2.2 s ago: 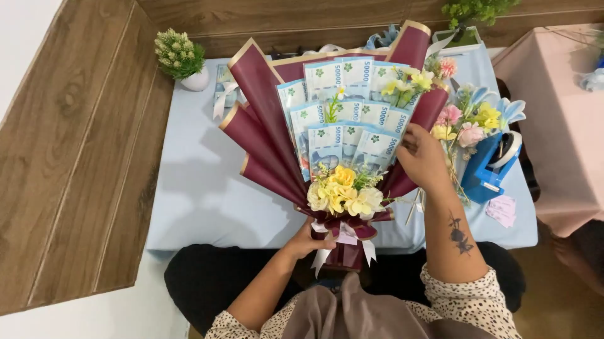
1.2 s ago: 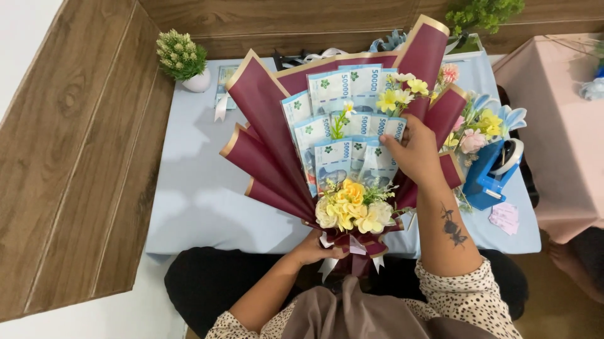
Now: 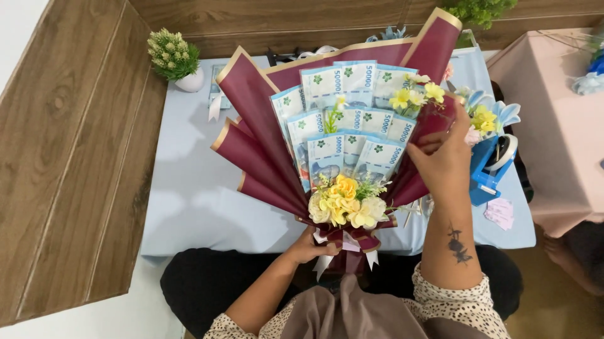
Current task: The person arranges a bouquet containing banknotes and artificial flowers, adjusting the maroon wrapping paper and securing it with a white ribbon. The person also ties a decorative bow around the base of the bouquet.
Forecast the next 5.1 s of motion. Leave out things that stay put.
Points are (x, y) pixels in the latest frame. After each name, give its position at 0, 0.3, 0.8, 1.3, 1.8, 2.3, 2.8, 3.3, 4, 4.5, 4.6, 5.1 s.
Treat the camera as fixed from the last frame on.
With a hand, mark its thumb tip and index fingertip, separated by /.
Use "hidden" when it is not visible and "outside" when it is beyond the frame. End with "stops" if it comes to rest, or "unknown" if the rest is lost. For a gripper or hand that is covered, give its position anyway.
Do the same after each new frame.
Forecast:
maroon-wrapped bouquet of banknotes and flowers: (342, 147) (340, 148) (339, 156) (340, 161) (348, 159) (352, 163) (323, 143) (338, 157) (333, 163) (330, 161) (336, 161) (348, 159)
left hand: (333, 252)/(328, 213) (333, 253)/(327, 213) (333, 257)/(330, 221) (332, 267)/(324, 225) (337, 268)/(325, 225) (337, 268)/(325, 223) (321, 254)/(322, 224) (267, 210)/(268, 173) (228, 112)/(230, 95) (270, 140)/(267, 134) (276, 140)/(273, 135) (292, 136)/(287, 128)
right hand: (412, 148)/(457, 104) (396, 160)/(463, 115) (430, 125)/(467, 85) (474, 110)/(478, 97) (476, 114)/(481, 122) (456, 85)/(462, 97) (366, 253)/(378, 211) (360, 262)/(374, 243) (360, 264)/(366, 236) (359, 263)/(365, 237) stops

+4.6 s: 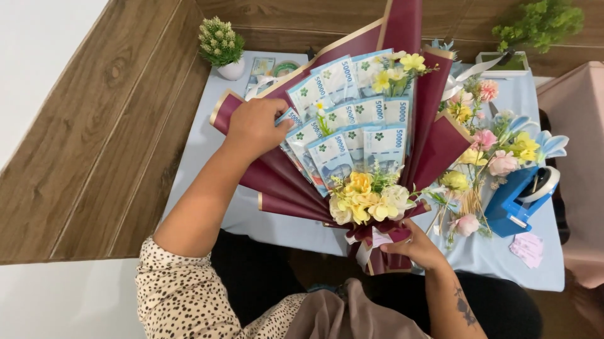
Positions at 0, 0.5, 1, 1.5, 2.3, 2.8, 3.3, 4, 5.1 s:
maroon-wrapped bouquet of banknotes and flowers: (351, 143) (360, 137) (354, 139) (352, 139) (350, 137) (353, 135) (339, 143) (338, 147) (334, 147)
left hand: (288, 125)/(285, 121) (301, 119)/(297, 113) (284, 116)/(296, 106) (285, 135)/(298, 111) (287, 143)/(282, 110) (286, 156)/(283, 120) (282, 149)/(276, 116) (272, 104)/(266, 84) (267, 143)/(261, 133)
right hand: (387, 247)/(395, 225) (381, 242)/(393, 223) (377, 244)/(390, 225) (373, 243)/(387, 224) (382, 242)/(389, 216) (378, 239)/(386, 211) (377, 243)/(386, 219) (379, 247)/(386, 223) (384, 245)/(390, 221)

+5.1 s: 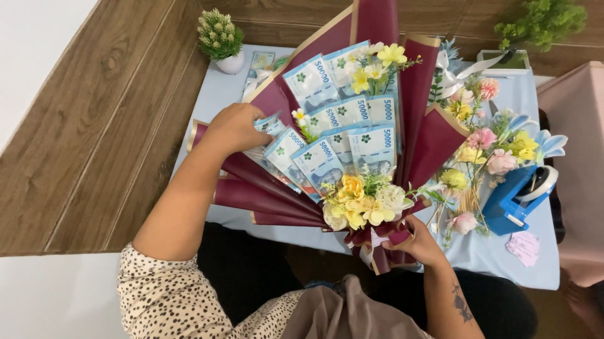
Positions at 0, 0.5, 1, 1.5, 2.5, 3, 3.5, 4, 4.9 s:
left hand: (269, 141)/(263, 131) (282, 128)/(283, 109) (272, 132)/(271, 114) (267, 103)/(262, 99) (259, 137)/(255, 120) (263, 126)/(263, 108) (272, 112)/(270, 91) (280, 94)/(279, 90) (266, 125)/(263, 100)

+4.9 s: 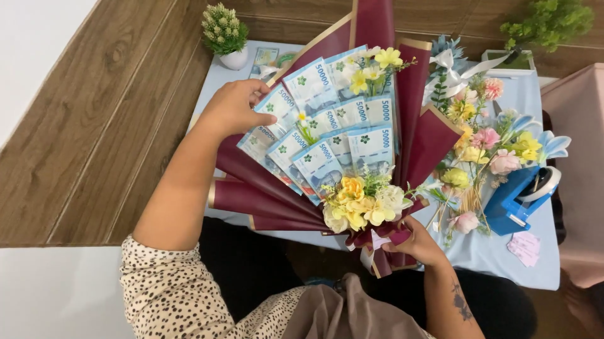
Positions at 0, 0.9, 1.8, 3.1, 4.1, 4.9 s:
left hand: (269, 121)/(266, 96) (266, 131)/(267, 100) (267, 110)/(265, 91) (269, 142)/(279, 131) (276, 151)/(281, 142) (269, 151)/(275, 148)

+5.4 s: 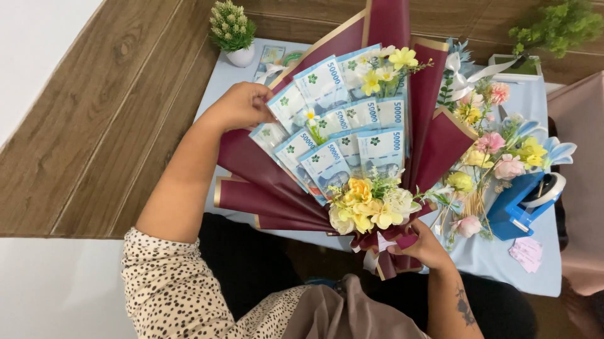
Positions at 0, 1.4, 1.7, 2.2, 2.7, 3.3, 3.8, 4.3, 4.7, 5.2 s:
maroon-wrapped bouquet of banknotes and flowers: (343, 151) (341, 153) (332, 157) (332, 159) (342, 153) (347, 150) (339, 153) (339, 153) (344, 149) (349, 146)
left hand: (278, 121)/(277, 109) (294, 106)/(285, 101) (287, 113)/(284, 103) (318, 87)/(312, 86) (301, 106)/(299, 96) (282, 127)/(287, 102) (274, 130)/(278, 103) (268, 127)/(268, 106) (244, 100)/(243, 80) (284, 152)/(285, 132)

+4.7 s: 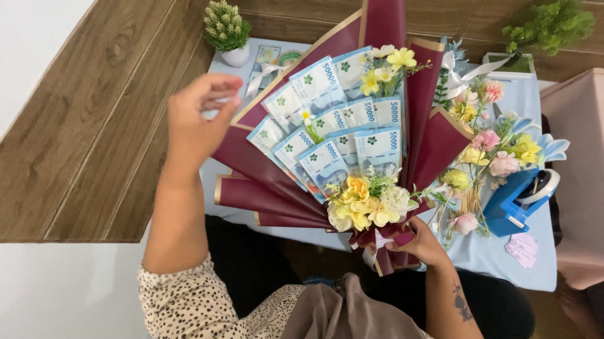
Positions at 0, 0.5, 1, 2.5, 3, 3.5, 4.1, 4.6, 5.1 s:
maroon-wrapped bouquet of banknotes and flowers: (342, 149) (346, 146) (342, 148) (394, 117) (393, 120) (394, 105) (376, 89) (400, 98) (398, 98)
left hand: (240, 101)/(239, 81) (281, 152)/(282, 132) (300, 155)/(291, 159) (377, 235)/(359, 188) (377, 223)/(365, 183) (377, 229)/(368, 183) (355, 197)/(348, 166) (369, 202)/(363, 170) (366, 201)/(358, 170)
right hand: (386, 244)/(395, 226) (391, 246)/(397, 224) (387, 245)/(396, 227) (402, 238)/(411, 215) (374, 226)/(385, 201) (379, 221)/(395, 189) (381, 226)/(392, 188) (505, 107)/(564, 73) (468, 114)/(473, 100)

